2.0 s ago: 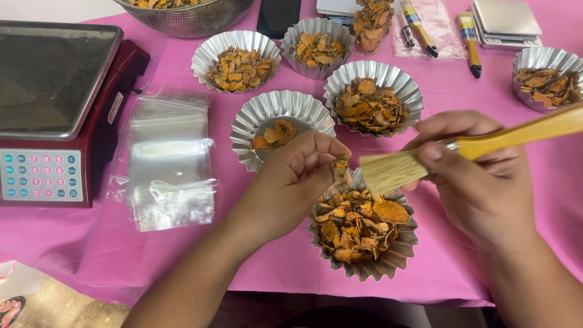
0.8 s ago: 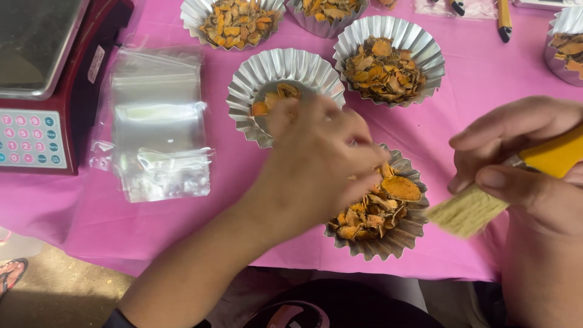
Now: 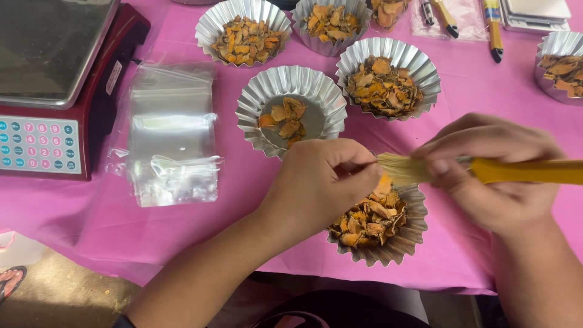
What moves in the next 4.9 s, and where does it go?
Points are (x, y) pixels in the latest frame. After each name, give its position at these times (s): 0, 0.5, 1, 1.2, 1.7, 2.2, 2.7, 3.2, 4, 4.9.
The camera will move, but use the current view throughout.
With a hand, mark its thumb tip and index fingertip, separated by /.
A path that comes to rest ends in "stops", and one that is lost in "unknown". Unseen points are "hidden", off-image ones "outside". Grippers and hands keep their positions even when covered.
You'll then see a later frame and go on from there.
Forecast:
yellow-handled paintbrush: (487, 170) (452, 180) (495, 161) (456, 173) (504, 165) (486, 171) (460, 182) (473, 124) (502, 120) (512, 131)
large oval dried turmeric slice: (383, 185) (359, 142) (362, 147) (361, 145) (361, 146) (367, 145) (364, 139) hidden hidden (300, 119)
left hand: (375, 170)/(371, 186) (352, 139)/(353, 152) (354, 142)/(351, 155) (355, 143)/(350, 159) (350, 142)/(346, 157) (358, 144)/(354, 160) (349, 135)/(351, 146) (381, 180)/(394, 178) (376, 181)/(400, 187) (357, 186)/(364, 199)
right hand: (433, 166)/(428, 155) (402, 176)/(391, 169) (441, 156)/(436, 141) (405, 177)/(393, 157) (446, 155)/(435, 148) (432, 163)/(426, 154) (407, 186)/(393, 166) (424, 138)/(417, 127) (457, 134)/(451, 115) (461, 123)/(472, 106)

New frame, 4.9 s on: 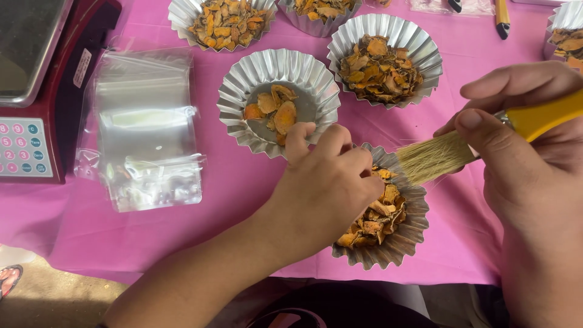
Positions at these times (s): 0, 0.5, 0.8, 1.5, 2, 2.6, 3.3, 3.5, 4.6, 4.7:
yellow-handled paintbrush: (524, 122) (517, 127) (479, 148) (464, 185) (471, 137) (483, 119) (473, 121) (484, 124) (477, 134) (478, 130)
dried turmeric slice: hidden hidden hidden (360, 170) (358, 169) (386, 182) hidden hidden hidden hidden
left hand: (350, 184)/(357, 198) (363, 178)/(355, 179) (354, 171)/(347, 176) (338, 158)/(338, 163) (336, 159)/(334, 166) (366, 149)/(368, 160) (347, 165)/(346, 141) (363, 199)/(357, 194) (370, 178)/(357, 173) (366, 173)/(355, 165)
right hand: (465, 114)/(479, 93) (456, 117)/(473, 98) (420, 143)/(432, 120) (408, 198)/(402, 167) (428, 142)/(421, 128) (435, 135)/(422, 101) (424, 123)/(429, 125) (437, 128)/(436, 121) (423, 129)/(439, 93) (426, 128)/(436, 95)

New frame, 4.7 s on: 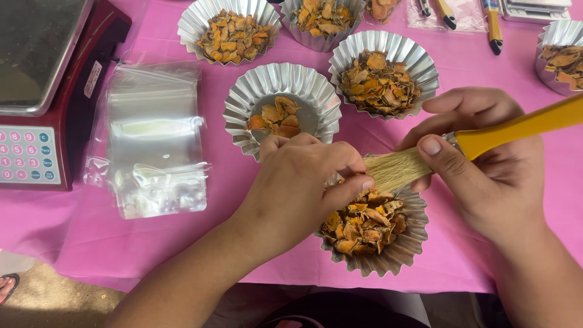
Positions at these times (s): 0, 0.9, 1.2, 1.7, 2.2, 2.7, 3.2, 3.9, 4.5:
yellow-handled paintbrush: (474, 143) (452, 145) (452, 151) (490, 141) (455, 153) (484, 149) (486, 151) (471, 149) (462, 151)
dried turmeric slice: (372, 186) (365, 178) (367, 180) (372, 183) (364, 187) (369, 185) (306, 107) hidden hidden
left hand: (368, 182)/(357, 175) (359, 173)/(350, 170) (366, 182)/(358, 183) (363, 177)/(355, 176) (365, 174)/(355, 173) (365, 179)/(349, 181) (305, 102)/(271, 83) (354, 175)/(349, 159) (374, 202)/(365, 210)
right hand: (424, 141)/(433, 109) (404, 149)/(413, 161) (386, 166)/(403, 117) (410, 157)/(445, 108) (386, 178)/(401, 124) (410, 165)/(427, 160) (419, 161)/(426, 135) (411, 148)/(416, 148) (424, 134)/(437, 105)

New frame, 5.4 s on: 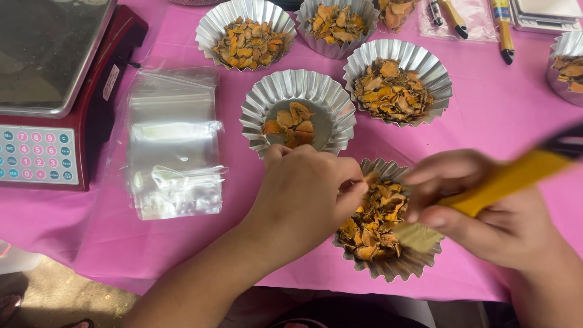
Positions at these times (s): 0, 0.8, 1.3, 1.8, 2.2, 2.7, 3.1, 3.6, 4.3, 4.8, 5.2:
yellow-handled paintbrush: (466, 204) (527, 181) (509, 144) (511, 140) (519, 141) (491, 151) (400, 199) (391, 181) stops
dried turmeric slice: (371, 179) (382, 191) (402, 190) (396, 192) (400, 191) (375, 158) (306, 127) (305, 132) stops
left hand: (361, 183)/(347, 196) (374, 193)/(370, 203) (379, 172)/(399, 200) (407, 191)/(426, 212) (399, 184)/(426, 205) (379, 163)/(367, 167) (316, 135)/(291, 140) (356, 160)/(330, 140) (365, 190)/(366, 202) (366, 180)/(370, 183) (365, 181)/(365, 196)
right hand: (430, 217)/(417, 191) (499, 165)/(498, 141) (484, 140)/(471, 108) (449, 169)/(480, 100) (450, 171)/(491, 105) (444, 182)/(449, 121) (395, 226)/(376, 150) (408, 164)/(409, 121) outside outside outside

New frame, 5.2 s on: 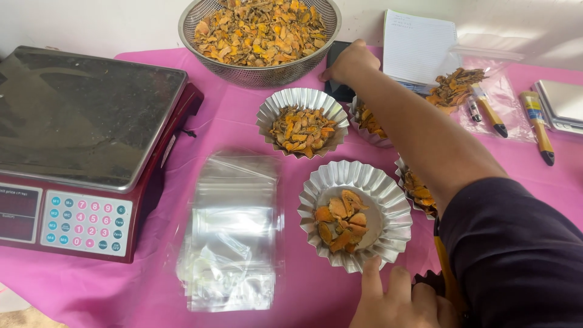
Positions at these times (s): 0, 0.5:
left hand: (433, 290)/(431, 305) (453, 295)/(428, 315)
right hand: (317, 77)/(362, 49) (339, 43)/(355, 80)

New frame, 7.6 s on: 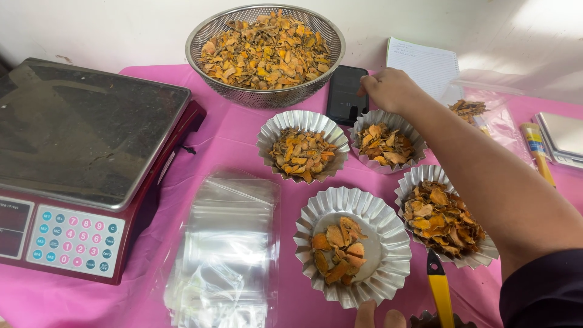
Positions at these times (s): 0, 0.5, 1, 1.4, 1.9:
yellow-handled paintbrush: (444, 312) (444, 312) (444, 312) (444, 312) outside
right hand: (361, 76)/(361, 93) (366, 71)/(365, 89) (365, 72)/(366, 91) (415, 110)/(441, 126) (437, 316)/outside

